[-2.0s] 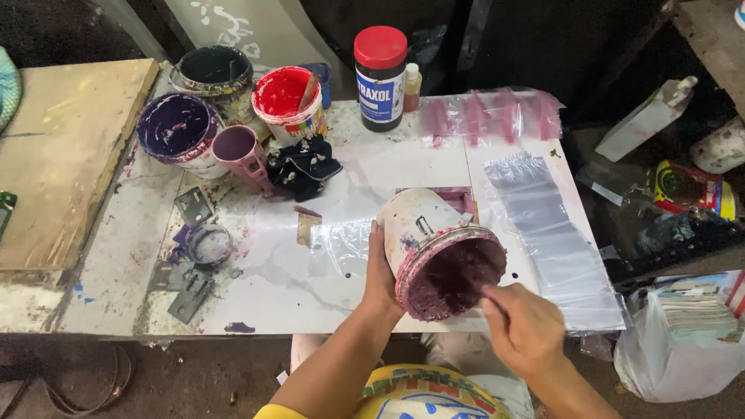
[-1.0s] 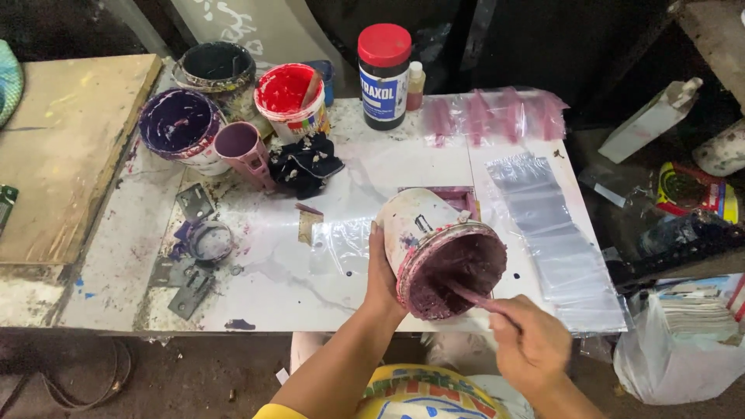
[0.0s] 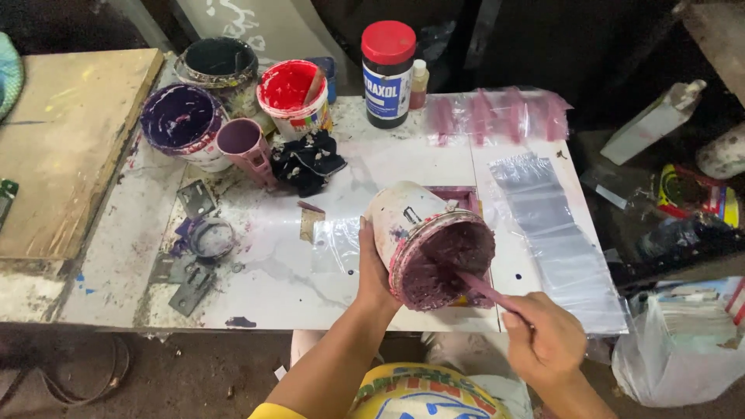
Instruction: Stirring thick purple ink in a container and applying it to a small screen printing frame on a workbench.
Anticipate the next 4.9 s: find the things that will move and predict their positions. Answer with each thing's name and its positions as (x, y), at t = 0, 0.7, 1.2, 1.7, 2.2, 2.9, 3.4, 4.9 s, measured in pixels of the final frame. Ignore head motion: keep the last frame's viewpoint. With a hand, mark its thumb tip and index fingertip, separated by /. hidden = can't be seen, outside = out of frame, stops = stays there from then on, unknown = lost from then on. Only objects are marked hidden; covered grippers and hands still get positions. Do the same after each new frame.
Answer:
white tub of mauve ink: (430, 246) (395, 238) (391, 237) (385, 237) (359, 247) (359, 253) (361, 254) (365, 251)
ink-coated stirring stick: (494, 296) (474, 256) (466, 252) (500, 235) (495, 236) (470, 240) (469, 239) (492, 232)
left hand: (363, 219)/(402, 210) (328, 222)/(374, 205) (327, 222)/(371, 207) (323, 226)/(362, 205) (294, 243)/(327, 223) (294, 248)/(325, 227) (295, 247)/(331, 226) (304, 245)/(336, 224)
right hand: (511, 312)/(504, 299) (550, 270)/(541, 271) (538, 264)/(531, 264) (576, 254)/(569, 255) (555, 254)/(546, 251) (513, 256)/(509, 249) (513, 255)/(510, 247) (549, 259)/(547, 249)

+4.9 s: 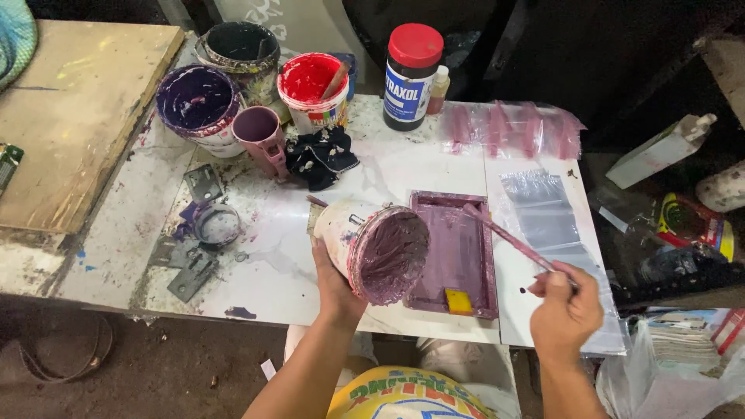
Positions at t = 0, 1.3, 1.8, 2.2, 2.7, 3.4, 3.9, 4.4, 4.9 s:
white tub of mauve ink: (375, 250) (413, 275) (385, 280) (392, 224) (406, 142) (394, 126) stops
ink-coated stirring stick: (516, 243) (419, 121) stops
small yellow squeegee: (459, 301) (459, 301) (459, 301) (459, 301) (459, 301) (459, 301) (453, 300) (457, 285) (449, 300)
left hand: (316, 238)/(347, 221) (344, 244)/(383, 232) (338, 244)/(352, 239) (344, 205)/(350, 205) (370, 155)/(374, 154) (395, 249)/(393, 227) (438, 303)/(420, 270) (441, 309)/(420, 270) (441, 310)/(420, 269)
right hand: (558, 275)/(556, 265) (434, 296)/(435, 286) (402, 297)/(399, 277) (416, 246)/(409, 228) (431, 170)/(428, 164) (470, 249)/(467, 237) (454, 315)/(454, 297) (460, 288)/(461, 283) (460, 306)/(456, 302)

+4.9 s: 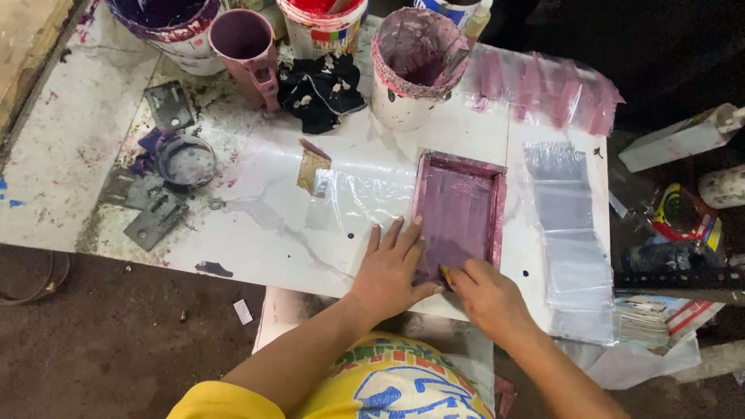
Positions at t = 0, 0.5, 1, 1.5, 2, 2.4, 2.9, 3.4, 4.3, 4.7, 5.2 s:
small yellow squeegee: (447, 276) (465, 281) (483, 258) (476, 264) (456, 262) (486, 214) (468, 173) (460, 192) (455, 248) (461, 179) (452, 241)
right hand: (458, 283)/(454, 278) (478, 282)/(473, 286) (478, 263)/(492, 268) (475, 268)/(485, 277) (456, 264)/(460, 270) (487, 213)/(494, 218) (473, 179)/(478, 176) (466, 195)/(473, 202) (462, 251)/(462, 252) (464, 184)/(467, 182) (456, 246)/(460, 250)

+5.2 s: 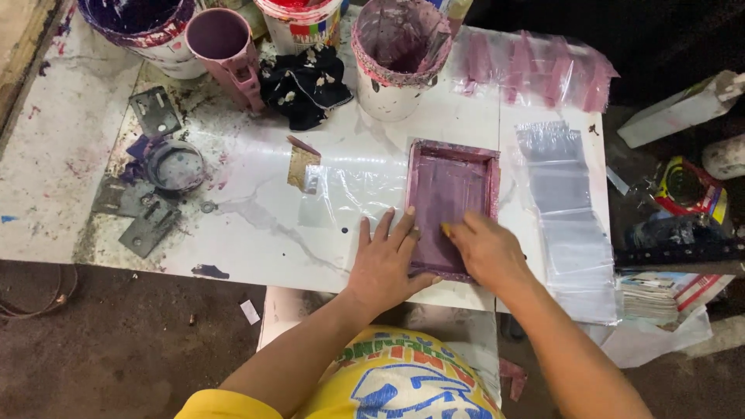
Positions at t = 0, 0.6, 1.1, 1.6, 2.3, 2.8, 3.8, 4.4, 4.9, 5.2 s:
small yellow squeegee: (448, 230) (453, 166) (449, 219) (461, 203) (449, 226) (459, 187) (453, 235) (451, 195) (452, 247) (457, 174)
right hand: (453, 236)/(457, 240) (455, 169)/(460, 170) (454, 223)/(456, 227) (463, 208)/(467, 205) (455, 233)/(457, 236) (461, 190)/(465, 185) (458, 239)/(457, 239) (454, 200)/(456, 197) (455, 249)/(456, 249) (461, 178)/(463, 176)

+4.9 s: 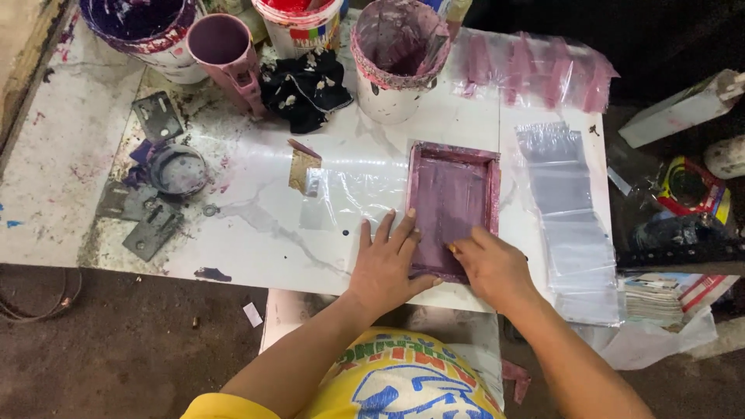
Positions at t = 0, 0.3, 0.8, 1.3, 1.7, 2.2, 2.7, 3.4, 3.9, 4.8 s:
small yellow squeegee: (453, 248) (457, 175) (449, 215) (455, 235) (452, 173) (456, 243) (460, 166) (450, 238) (455, 206) (449, 250)
right hand: (456, 251)/(457, 250) (461, 180)/(463, 177) (454, 224)/(450, 221) (458, 240)/(459, 239) (452, 177)/(455, 175) (459, 255)/(454, 252) (461, 171)/(465, 168) (455, 251)/(453, 246) (458, 207)/(463, 202) (455, 259)/(453, 255)

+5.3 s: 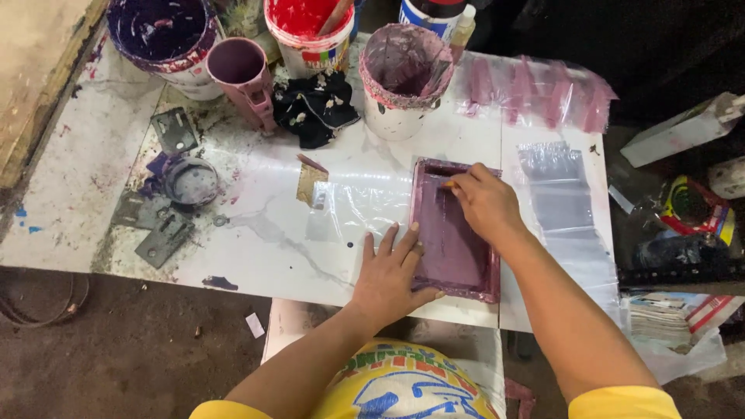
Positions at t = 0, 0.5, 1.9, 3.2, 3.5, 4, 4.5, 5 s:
small yellow squeegee: (451, 184) (448, 236) (457, 262) (464, 218) (456, 193) (453, 256) (464, 203) (453, 220)
right hand: (454, 189)/(453, 185) (454, 239)/(451, 241) (461, 268)/(459, 267) (470, 225)/(470, 219) (457, 200)/(456, 192) (460, 268)/(453, 262) (468, 209)/(469, 203) (458, 230)/(450, 223)

